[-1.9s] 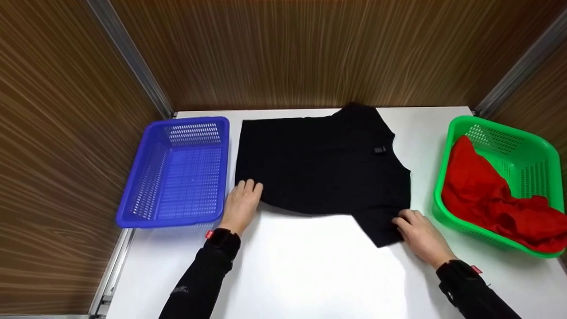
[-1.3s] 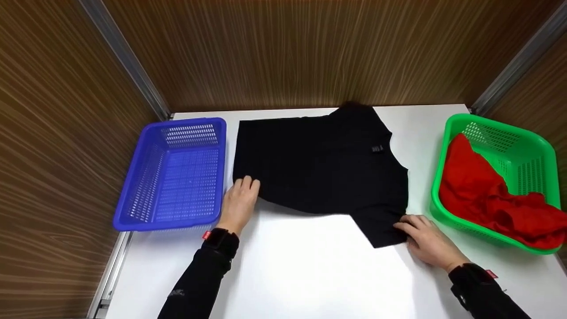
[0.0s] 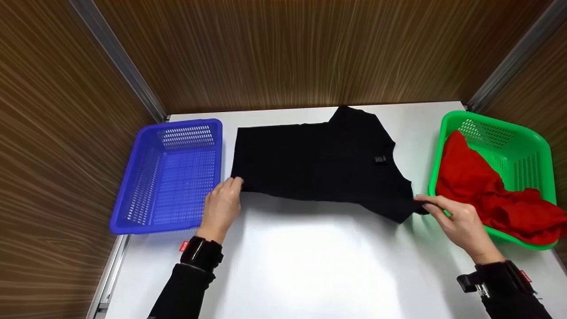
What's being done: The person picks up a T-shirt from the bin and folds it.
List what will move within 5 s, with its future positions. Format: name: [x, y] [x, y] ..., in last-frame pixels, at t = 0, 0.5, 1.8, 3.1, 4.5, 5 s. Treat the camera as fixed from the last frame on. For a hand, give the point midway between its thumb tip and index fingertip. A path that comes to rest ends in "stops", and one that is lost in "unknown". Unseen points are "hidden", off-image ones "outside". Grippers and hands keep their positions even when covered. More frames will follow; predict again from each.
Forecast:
black T-shirt: [322, 166] [331, 182] [329, 182] [328, 198] [324, 212] [323, 216]
left hand: [242, 186] [246, 198] [251, 174] [276, 219] [269, 199] [268, 202]
right hand: [425, 201] [435, 200] [414, 154] [375, 205] [373, 186] [369, 184]

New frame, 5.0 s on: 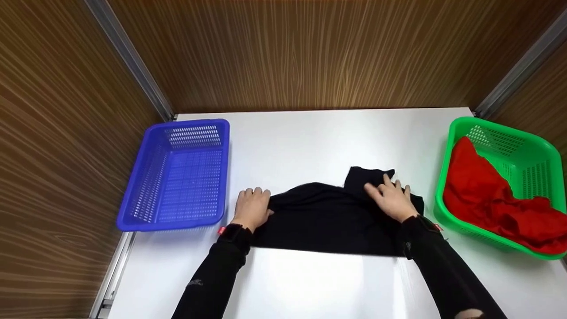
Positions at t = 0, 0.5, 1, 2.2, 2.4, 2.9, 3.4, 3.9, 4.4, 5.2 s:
black T-shirt: [328, 219] [328, 222] [329, 222] [333, 202] [332, 205] [328, 217] [326, 218] [327, 216] [320, 210] [312, 195]
left hand: [273, 203] [272, 206] [279, 199] [258, 160] [258, 166] [262, 184] unknown
right hand: [375, 188] [387, 181] [390, 182] [403, 130] [397, 148] [399, 217] [394, 230] [379, 206] [346, 205] [331, 210]

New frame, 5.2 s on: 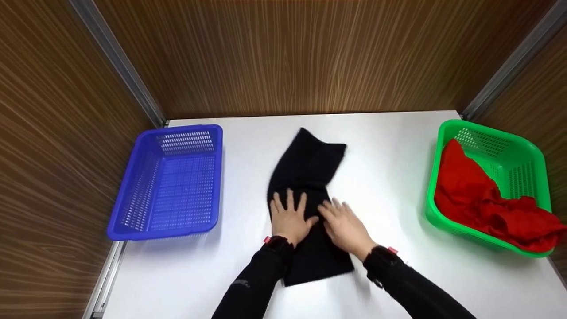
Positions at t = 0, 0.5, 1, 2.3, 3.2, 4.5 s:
black T-shirt: [307, 199] [318, 178] [310, 183] [311, 188] [312, 209] [313, 203]
left hand: [317, 204] [328, 220] [304, 241] [297, 236] [294, 201] [289, 221]
right hand: [325, 213] [333, 219] [330, 246] [349, 236] [337, 200] [350, 226]

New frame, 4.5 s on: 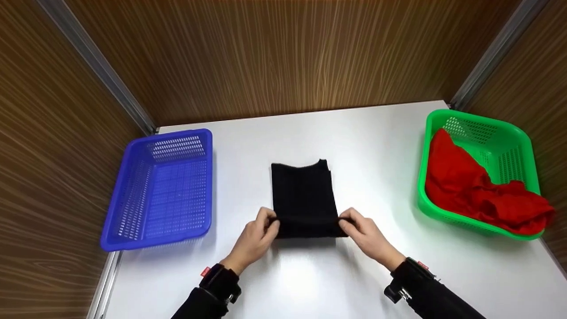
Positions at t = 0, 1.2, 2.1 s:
black T-shirt: [305, 201] [306, 210] [306, 213]
left hand: [282, 220] [284, 187] [302, 206]
right hand: [343, 221] [335, 187] [324, 196]

